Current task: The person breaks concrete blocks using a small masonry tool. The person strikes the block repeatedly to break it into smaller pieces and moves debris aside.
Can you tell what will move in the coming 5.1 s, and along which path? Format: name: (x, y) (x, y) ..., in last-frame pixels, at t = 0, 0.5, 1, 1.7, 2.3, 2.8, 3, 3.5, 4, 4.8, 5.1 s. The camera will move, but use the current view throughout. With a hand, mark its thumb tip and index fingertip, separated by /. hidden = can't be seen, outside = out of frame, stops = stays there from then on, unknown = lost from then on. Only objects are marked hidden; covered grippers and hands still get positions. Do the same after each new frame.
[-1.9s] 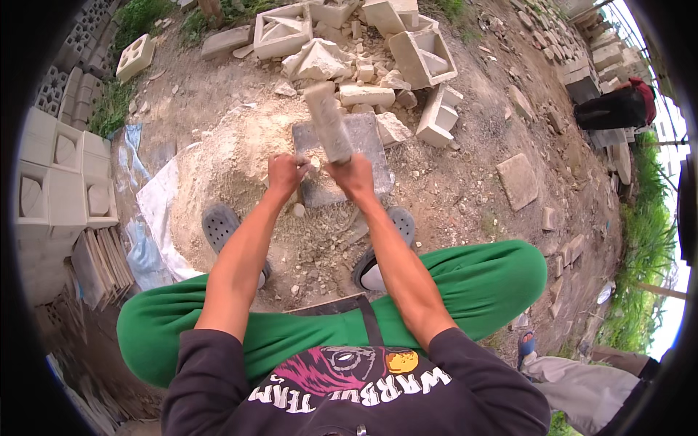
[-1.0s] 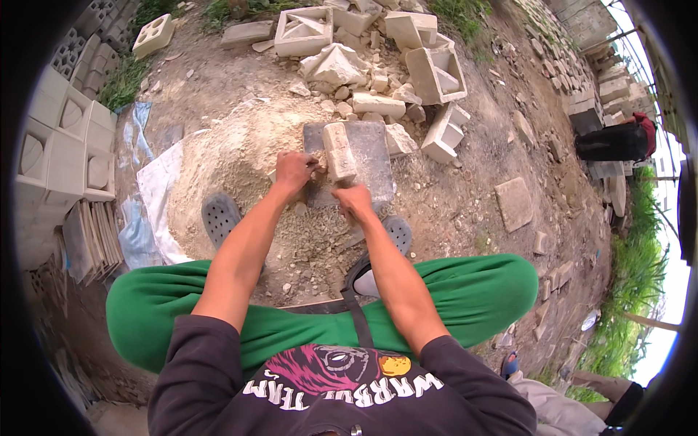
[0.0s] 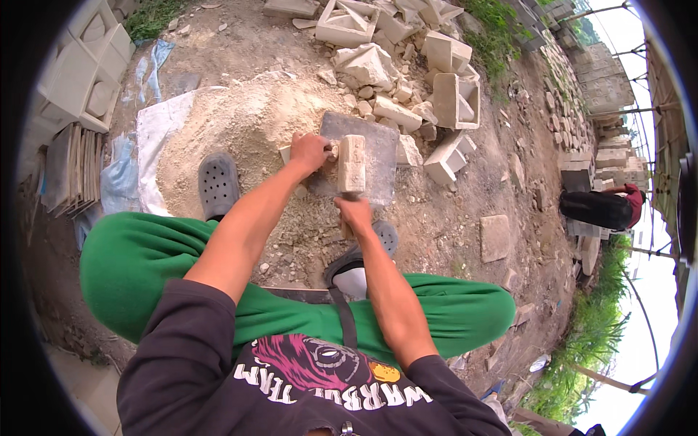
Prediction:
wooden block-headed mallet: (352, 167) (384, 178) (375, 183) (358, 151) (347, 161) (366, 140) (374, 118) (377, 124) (377, 131) (387, 132) (364, 142)
left hand: (331, 155)/(330, 151) (333, 176)/(330, 175) (330, 172)/(327, 171) (328, 154)/(325, 150) (324, 152)/(320, 149) (330, 157)/(326, 156) stops
right hand: (339, 199)/(344, 205) (363, 206)/(363, 213) (351, 211)/(351, 217) (339, 183)/(348, 185) (334, 192)/(339, 199) (348, 178)/(350, 185) (349, 153)/(353, 160) (353, 161)/(356, 168) (357, 164)/(357, 171) (352, 162)/(353, 168) (347, 176)/(350, 183)

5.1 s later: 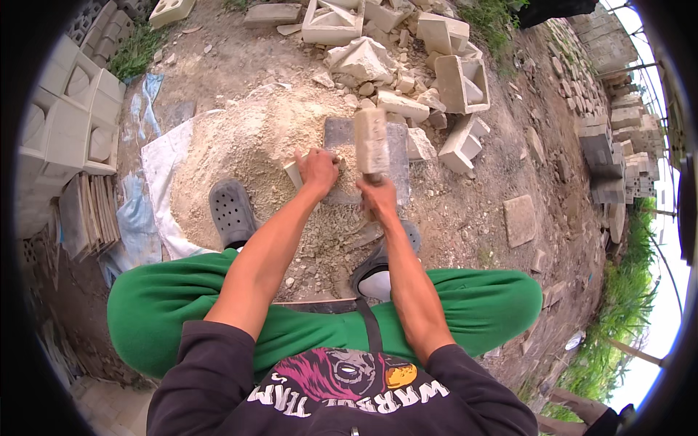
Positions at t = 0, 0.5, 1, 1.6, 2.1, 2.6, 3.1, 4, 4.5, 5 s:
wooden block-headed mallet: (371, 144) (367, 157) (377, 139) (385, 135) (372, 157) (376, 140) (391, 116) (394, 107) (369, 155) (369, 159)
right hand: (359, 182)/(363, 187) (354, 195)/(358, 200) (362, 179)/(366, 185) (365, 173)/(368, 182) (357, 192)/(361, 198) (350, 179)/(360, 179) (362, 166)/(369, 161) (362, 158)/(367, 159) (358, 192)/(362, 197) (353, 194)/(358, 198)

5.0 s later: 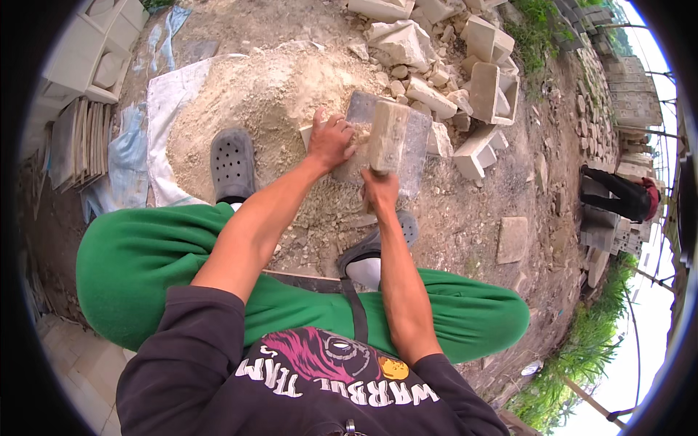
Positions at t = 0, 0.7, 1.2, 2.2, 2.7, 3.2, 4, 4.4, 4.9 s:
wooden block-headed mallet: (387, 140) (390, 130) (384, 141) (402, 130) (399, 125) (375, 136) (362, 125) (385, 122) (371, 127)
small squarish pale concrete chunk: (309, 136) (328, 132) (328, 139) (344, 143) (344, 143) (341, 141) (328, 136) (339, 139) (338, 140)
left hand: (356, 146)/(353, 130) (332, 169)/(331, 157) (324, 158)/(317, 122) (333, 158)/(334, 136) (328, 158)/(334, 135) (327, 158)/(333, 129) (322, 152)/(329, 118) (325, 153)/(333, 126) (323, 157)/(334, 124)
right hand: (362, 171)/(366, 176) (368, 165)/(368, 171) (360, 173)/(360, 179) (377, 165)/(380, 168) (374, 161)/(376, 165) (355, 170)/(355, 173) (349, 166)/(357, 162) (361, 157)/(369, 154) (357, 163)/(366, 158)

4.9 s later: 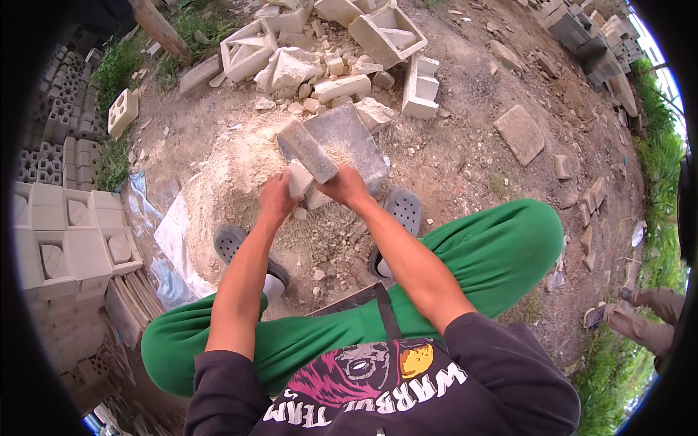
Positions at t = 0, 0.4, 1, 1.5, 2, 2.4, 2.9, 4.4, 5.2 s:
wooden block-headed mallet: (309, 152) (308, 139) (336, 134) (347, 133) (357, 146) (361, 145) (365, 145) (342, 141) (329, 160)
small squarish pale concrete chunk: (299, 180) (299, 182) (306, 174) (294, 183) (284, 187) stops
left hand: (299, 200)/(287, 170) (298, 200)/(287, 169) (299, 191)/(295, 158) (295, 203)/(283, 172) (320, 185)/(324, 168) (337, 171)/(336, 166) (331, 167)/(330, 167) (316, 168)/(316, 162) (297, 160)/(294, 160)
right hand: (319, 186)/(327, 175) (319, 178)/(327, 170) (334, 175)/(344, 182) (353, 173)/(363, 170) (353, 184)/(364, 186) (354, 183)/(360, 186) (355, 181)/(360, 188) (344, 185)/(352, 189) (336, 200)/(348, 202)

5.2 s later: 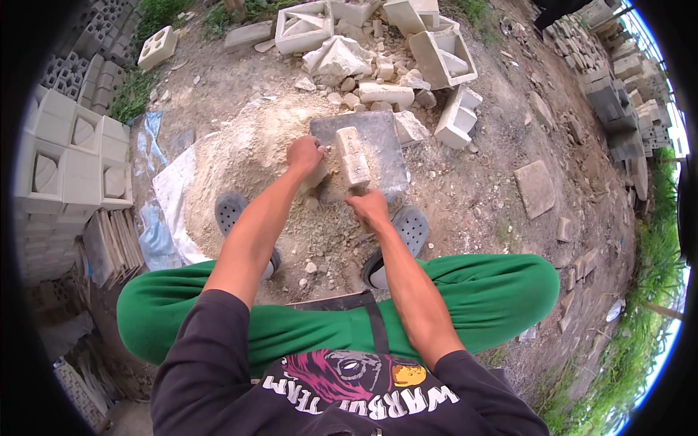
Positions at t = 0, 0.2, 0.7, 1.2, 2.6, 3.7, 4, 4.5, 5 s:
wooden block-headed mallet: (352, 159) (366, 154) (349, 142) (371, 146) (379, 152) (390, 153) (367, 159) (350, 161) (386, 150)
small squarish pale concrete chunk: (315, 174) (315, 174) (315, 174) (315, 174) (310, 179) (281, 218) stops
left hand: (321, 149)/(318, 148) (326, 150)/(326, 147) (318, 148)/(321, 145) (329, 175)/(333, 170) (317, 185)/(305, 158) (327, 167)/(329, 166) (332, 161)/(335, 159) (325, 190)/(325, 196) (345, 200)/(352, 205)
right hand: (349, 199)/(359, 205) (355, 193)/(361, 200) (344, 184)/(351, 187) (360, 185)/(367, 190) (361, 185)/(367, 191) (374, 187)/(376, 192) (358, 197)/(363, 203) (346, 202)/(356, 205) (369, 185)/(373, 190)

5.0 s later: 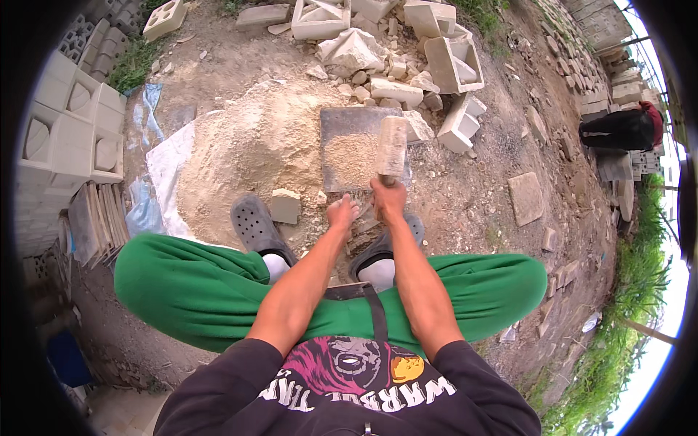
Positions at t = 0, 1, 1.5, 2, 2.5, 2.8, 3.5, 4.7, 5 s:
wooden block-headed mallet: (392, 148) (402, 154) (423, 146) (437, 112) (362, 129) (354, 124) (413, 102) (383, 160) (378, 166)
flat grey square plate: (363, 149) (364, 152) (359, 146) (341, 124) (319, 108) (307, 103) (346, 101) (357, 150) (357, 150)
left hand: (345, 193)/(351, 199) (345, 182)/(355, 185) (365, 178)/(353, 175) (341, 156)/(335, 158) (309, 145)/(310, 142) (303, 144)/(305, 139) (338, 138)/(339, 132) (299, 223)/(268, 199) (296, 225)/(269, 203)
right hand: (372, 181)/(375, 186) (387, 184)/(396, 183) (398, 175)/(403, 174) (402, 145)/(403, 141) (343, 160)/(344, 163) (329, 160)/(331, 165) (393, 147)/(396, 150) (369, 194)/(373, 204) (367, 200)/(372, 203)

